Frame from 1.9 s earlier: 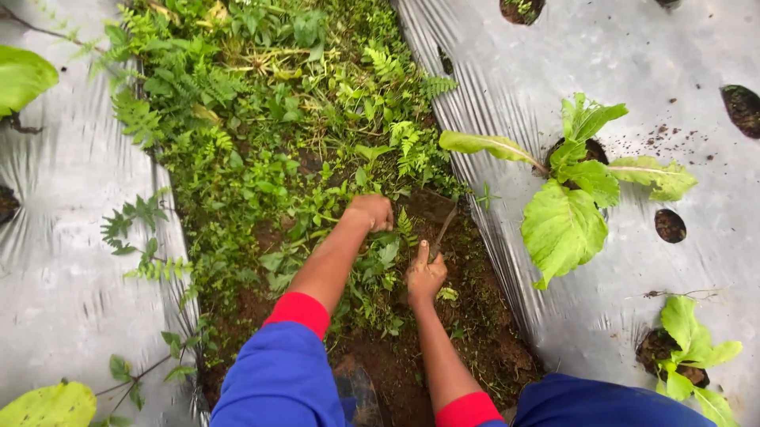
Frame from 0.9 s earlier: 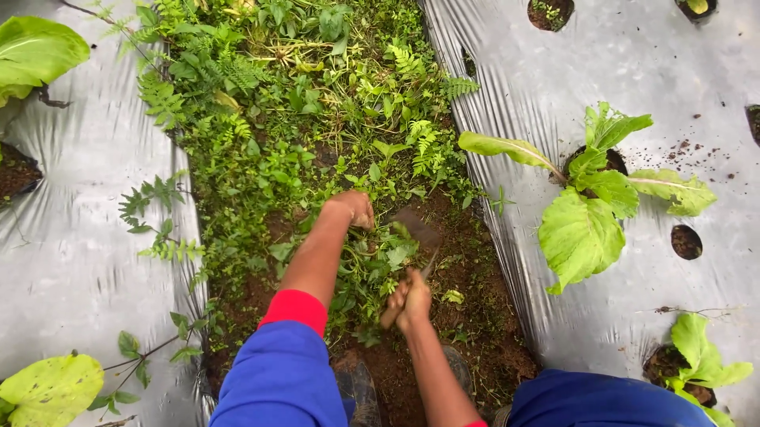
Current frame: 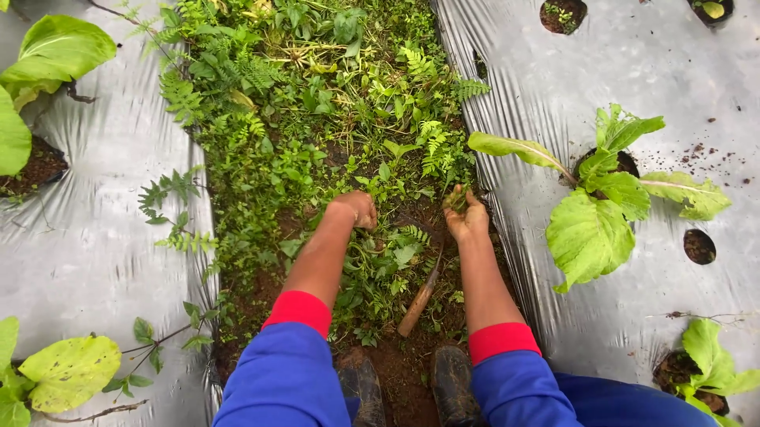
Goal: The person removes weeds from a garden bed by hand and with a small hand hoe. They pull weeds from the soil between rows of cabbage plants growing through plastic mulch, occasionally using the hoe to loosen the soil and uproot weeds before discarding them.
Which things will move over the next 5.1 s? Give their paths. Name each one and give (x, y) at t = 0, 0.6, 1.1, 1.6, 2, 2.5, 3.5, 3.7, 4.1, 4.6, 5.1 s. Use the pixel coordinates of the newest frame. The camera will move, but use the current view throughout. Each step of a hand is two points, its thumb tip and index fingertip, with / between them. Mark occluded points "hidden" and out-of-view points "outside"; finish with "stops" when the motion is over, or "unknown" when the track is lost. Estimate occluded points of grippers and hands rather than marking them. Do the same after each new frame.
small hand hoe with wooden handle: (433, 276) (433, 276) (433, 276) (439, 259) (479, 265) (473, 208) (467, 207) (469, 201) (445, 212) (453, 225) (454, 205)
left hand: (368, 229)/(373, 227) (378, 222)/(381, 223) (479, 198)/(469, 183) (450, 199)/(457, 199) (462, 195)/(460, 206) (459, 202)/(459, 197) (457, 203)/(455, 206) (458, 199)/(456, 210) (436, 222)/(439, 216) (428, 221)/(425, 221) (407, 205)/(406, 211)
right hand: (468, 195)/(464, 191) (463, 203)/(453, 202) (464, 221)/(460, 219) (416, 287)/(416, 288) (440, 290)/(443, 298) (453, 234)/(445, 246) (448, 235)/(445, 244) (446, 223)/(443, 236) (430, 241)/(431, 245) (434, 253)/(433, 260) (442, 233)/(443, 237)

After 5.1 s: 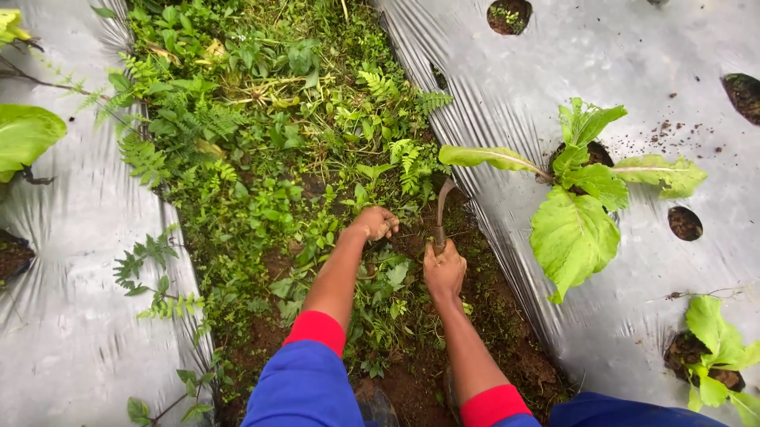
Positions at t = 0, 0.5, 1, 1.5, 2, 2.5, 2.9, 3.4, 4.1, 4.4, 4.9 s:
small hand hoe with wooden handle: (441, 217) (441, 226) (401, 255) (435, 342) (426, 344) stops
left hand: (394, 223)/(394, 229) (383, 224)/(383, 227) (354, 203)/(357, 211) (358, 203)/(349, 233) (376, 259)/(360, 235) (368, 266)/(351, 259) (370, 261)/(358, 251) stops
right hand: (434, 246)/(435, 250) (431, 250)/(431, 258) (395, 287)/(397, 294) (421, 334)/(444, 339) (443, 226)/(439, 208) (396, 229)/(400, 218) (394, 222)/(395, 218) (384, 229)/(393, 215) (376, 240)/(394, 218) (390, 223)/(390, 220) (413, 212)/(414, 208)

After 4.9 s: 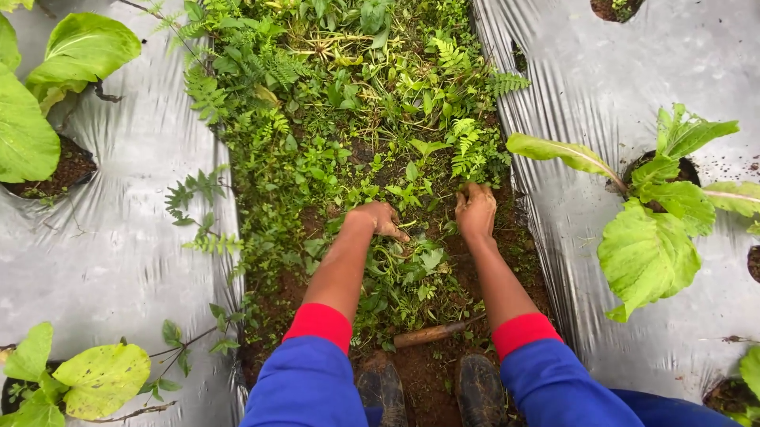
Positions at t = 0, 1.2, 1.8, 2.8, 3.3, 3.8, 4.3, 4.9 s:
left hand: (407, 242)/(393, 226) (406, 240)/(391, 225) (405, 243)/(391, 227) (403, 242)/(387, 230) (403, 241)/(388, 229) (402, 240)/(388, 228) (400, 244)/(393, 187) (395, 243)/(383, 229)
right hand: (459, 195)/(460, 191) (428, 227)/(437, 228) (415, 214)/(422, 207) (433, 230)/(429, 226) (402, 221)/(405, 199) (416, 198)/(415, 209) (401, 234)/(394, 220) (401, 207)/(398, 210)

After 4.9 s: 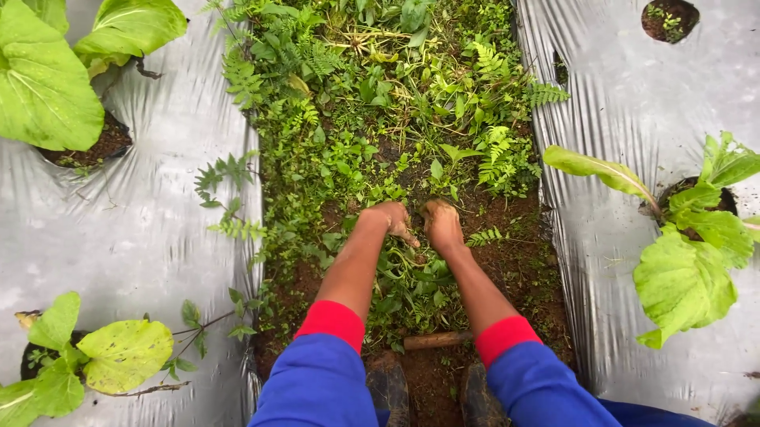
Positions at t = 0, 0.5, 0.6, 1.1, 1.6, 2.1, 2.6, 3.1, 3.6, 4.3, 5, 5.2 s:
pile of pulled green weeds: (413, 286) (413, 286) (413, 286) (413, 286) (413, 286) (413, 286) (398, 288) (408, 288) (407, 295) (397, 289) stops
left hand: (415, 247)/(403, 231) (414, 248)/(404, 235) (413, 249)/(405, 236) (405, 253)/(395, 230) (398, 253)/(380, 228) (403, 253)/(397, 236) (414, 265)/(404, 239) (411, 313)/(407, 251) (401, 305)/(409, 260) (412, 313)/(408, 251) stops
right hand: (423, 212)/(420, 214) (428, 211)/(430, 208) (426, 220)/(425, 221) (423, 211)/(420, 207) (394, 209)/(399, 193) (412, 231)/(409, 229) (405, 208)/(404, 204) (423, 235)/(421, 232) (411, 245)/(417, 249) (400, 215)/(392, 210) (394, 198)/(391, 192) (400, 212)/(397, 212)

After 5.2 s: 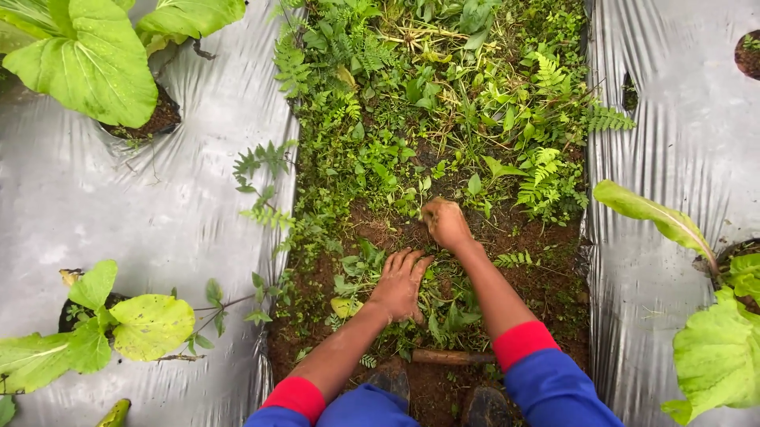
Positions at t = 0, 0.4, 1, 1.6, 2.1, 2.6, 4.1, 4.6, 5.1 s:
right hand: (425, 220)/(423, 220) (425, 191)/(441, 170) (441, 209)/(437, 196) (430, 216)/(428, 213) (428, 184)/(430, 174) (450, 182)/(455, 181) (425, 186)/(423, 178) (455, 162)/(450, 157) (455, 179)/(452, 173)

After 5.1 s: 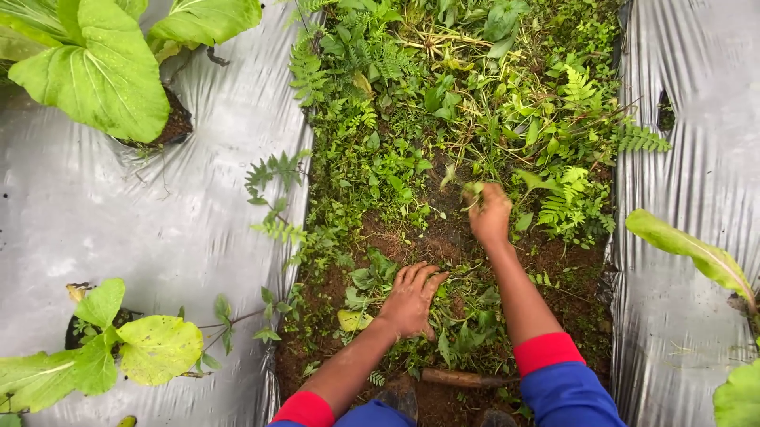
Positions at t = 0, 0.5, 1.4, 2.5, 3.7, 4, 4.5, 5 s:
small hand hoe with wooden handle: (481, 381) (481, 381) (481, 381) (481, 381) (481, 381) (483, 387) (521, 381) (520, 288)
pile of pulled green weeds: (420, 316) (420, 316) (420, 316) (429, 326) (448, 329) stops
left hand: (431, 341)/(445, 277) (433, 340)/(445, 275) (431, 338)/(442, 277) (417, 316)/(454, 269) (499, 243)/(467, 234) (466, 234)/(461, 228) (436, 249)/(459, 237) (458, 239)/(449, 237)
right hand: (471, 193)/(468, 186) (473, 215)/(459, 206) (486, 204)/(481, 195) (441, 321)/(454, 279) (516, 341)/(527, 337) (462, 368)/(458, 367) (513, 366)/(507, 374) (515, 272)/(502, 279)

